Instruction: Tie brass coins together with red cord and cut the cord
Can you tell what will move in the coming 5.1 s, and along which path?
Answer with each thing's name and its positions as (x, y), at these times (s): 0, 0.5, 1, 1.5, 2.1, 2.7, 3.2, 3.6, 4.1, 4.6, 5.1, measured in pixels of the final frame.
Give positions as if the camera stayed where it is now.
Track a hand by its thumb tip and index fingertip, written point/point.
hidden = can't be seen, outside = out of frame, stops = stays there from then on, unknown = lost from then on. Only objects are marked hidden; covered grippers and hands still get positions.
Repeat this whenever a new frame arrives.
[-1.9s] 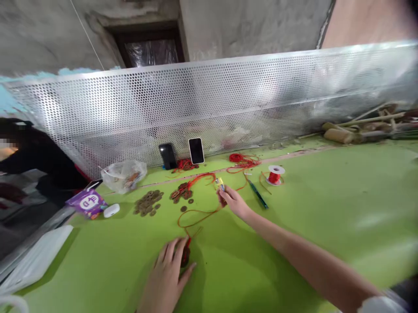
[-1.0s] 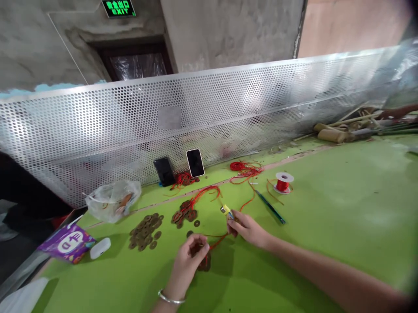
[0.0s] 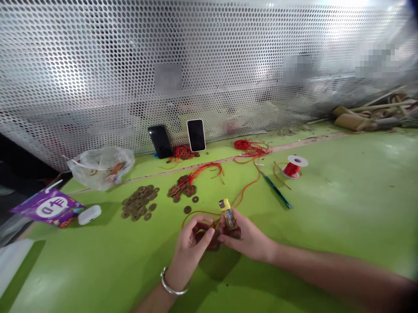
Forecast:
yellow lighter: (228, 215) (233, 210) (232, 212) (234, 210) (233, 212) (231, 207) (232, 205) (234, 211) (227, 210) stops
brass coin bundle tied with red cord: (212, 238) (216, 231) (215, 234) (217, 241) (217, 241) (212, 236) (212, 237) (211, 236) (213, 236) (208, 232) (208, 232)
left hand: (215, 230)/(211, 225) (215, 226)/(212, 232) (216, 229)/(211, 229) (222, 240)/(217, 236) (225, 239)/(221, 242) (218, 230)/(214, 234) (215, 227)/(210, 235) (216, 226)/(209, 236) (218, 227)/(211, 235) (214, 223)/(209, 229) (214, 223)/(212, 226)
right hand: (218, 239)/(222, 229) (220, 230)/(226, 222) (220, 233)/(224, 226) (220, 228)/(226, 223) (221, 236)/(225, 224) (226, 219)/(226, 223) (229, 211)/(222, 214) (235, 207)/(235, 225) (223, 207)/(226, 222) (225, 206)/(232, 221) (226, 205)/(232, 221)

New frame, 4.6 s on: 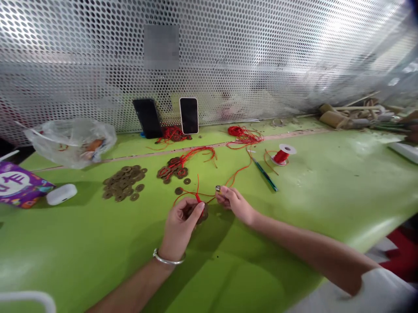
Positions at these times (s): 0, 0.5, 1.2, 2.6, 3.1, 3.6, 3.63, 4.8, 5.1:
yellow lighter: (220, 191) (220, 191) (217, 195) (213, 199) stops
left hand: (206, 203)/(200, 210) (207, 203)/(203, 207) (209, 205)/(207, 209) (211, 211)/(210, 216) stops
right hand: (217, 187)/(223, 202) (219, 186)/(223, 201) (216, 192)/(223, 205) (210, 199)/(217, 210) (209, 201)/(221, 212) stops

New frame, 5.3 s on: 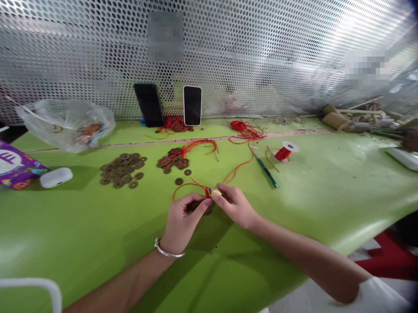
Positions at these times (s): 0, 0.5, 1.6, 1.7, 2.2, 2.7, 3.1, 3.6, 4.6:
yellow lighter: (216, 192) (221, 186) (217, 191) (217, 192) (219, 191) (221, 188) (216, 201) (221, 197) (219, 198)
brass coin bundle tied with red cord: (206, 206) (206, 206) (207, 206) (207, 206) (207, 206) (191, 191) (186, 174) (191, 169) (197, 177)
left hand: (212, 201)/(211, 206) (212, 202)/(210, 205) (211, 201)/(210, 204) (212, 200)/(210, 204) (212, 200)/(211, 204) (205, 194)/(202, 199) (182, 179)/(183, 181) (191, 171)/(188, 175) (192, 178)/(191, 182)
right hand: (209, 194)/(223, 202) (215, 187)/(228, 196) (213, 191)/(226, 200) (213, 191)/(226, 200) (214, 191)/(226, 199) (214, 186)/(227, 197) (205, 186)/(213, 207) stops

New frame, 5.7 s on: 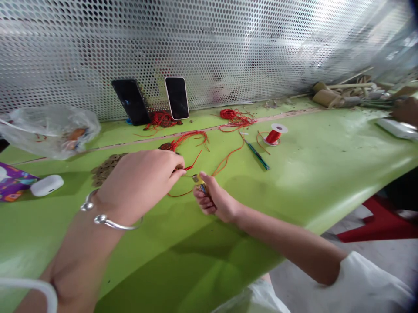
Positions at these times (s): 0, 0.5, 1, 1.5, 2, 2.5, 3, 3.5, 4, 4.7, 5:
yellow lighter: (201, 185) (215, 169) (231, 176) (234, 173) stops
brass coin bundle tied with red cord: (182, 169) (176, 166) (171, 198) (175, 204) (174, 208) (175, 217) (176, 218) (173, 216) (169, 216) (169, 218) (171, 219)
green-handled craft knife: (256, 153) (256, 153) (256, 153) (254, 149) (175, 184) (162, 194) (156, 194) (152, 198) (159, 197) (162, 200) (166, 202)
left hand: (177, 171)/(178, 175) (181, 168)/(180, 172) (184, 191)/(182, 196) (183, 196)/(180, 205) (181, 199)/(183, 206) (183, 204)/(187, 210) (184, 207)/(189, 212) (183, 203)/(189, 206) (181, 200)/(184, 205) (182, 202)/(186, 206) (185, 202)/(189, 207)
right hand: (197, 174)/(205, 195) (204, 179)/(214, 182) (237, 170)/(234, 161) (261, 153)/(260, 154) (222, 181)/(206, 168) (215, 190)/(198, 180) (215, 192)/(195, 179) (214, 194)/(195, 182) (213, 194)/(194, 184) (211, 198)/(194, 189) (214, 199)/(196, 193)

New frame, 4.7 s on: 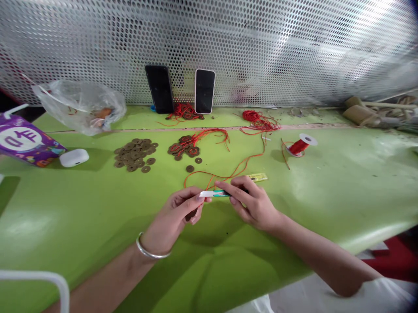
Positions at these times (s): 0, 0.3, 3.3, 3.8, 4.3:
brass coin bundle tied with red cord: (193, 211) (193, 212) hidden hidden (187, 202)
green-handled craft knife: (222, 194) (223, 196) (211, 87) (207, 85) (216, 82)
right hand: (232, 199)/(216, 185) (235, 199)/(218, 190) (193, 100)/(209, 94) (192, 99)/(204, 91) (206, 88)/(211, 93)

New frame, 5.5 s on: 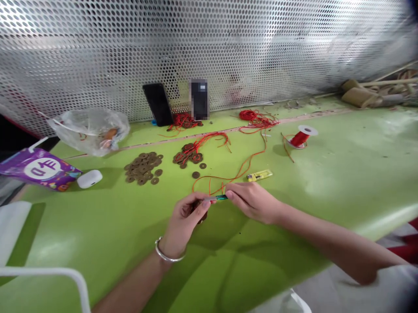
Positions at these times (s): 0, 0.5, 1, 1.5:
brass coin bundle tied with red cord: (199, 210) (204, 212) (209, 220) (209, 210)
green-handled craft knife: (221, 197) (255, 156) (261, 158) (261, 158)
long red cord: (212, 177) (212, 177) (211, 176) (211, 166)
left hand: (211, 200)/(213, 204) (213, 200)/(213, 204) (219, 215)/(220, 217) (215, 207)/(211, 200)
right hand: (226, 191)/(234, 202) (258, 157)/(255, 156) (223, 185)/(221, 185) (217, 196)/(216, 195)

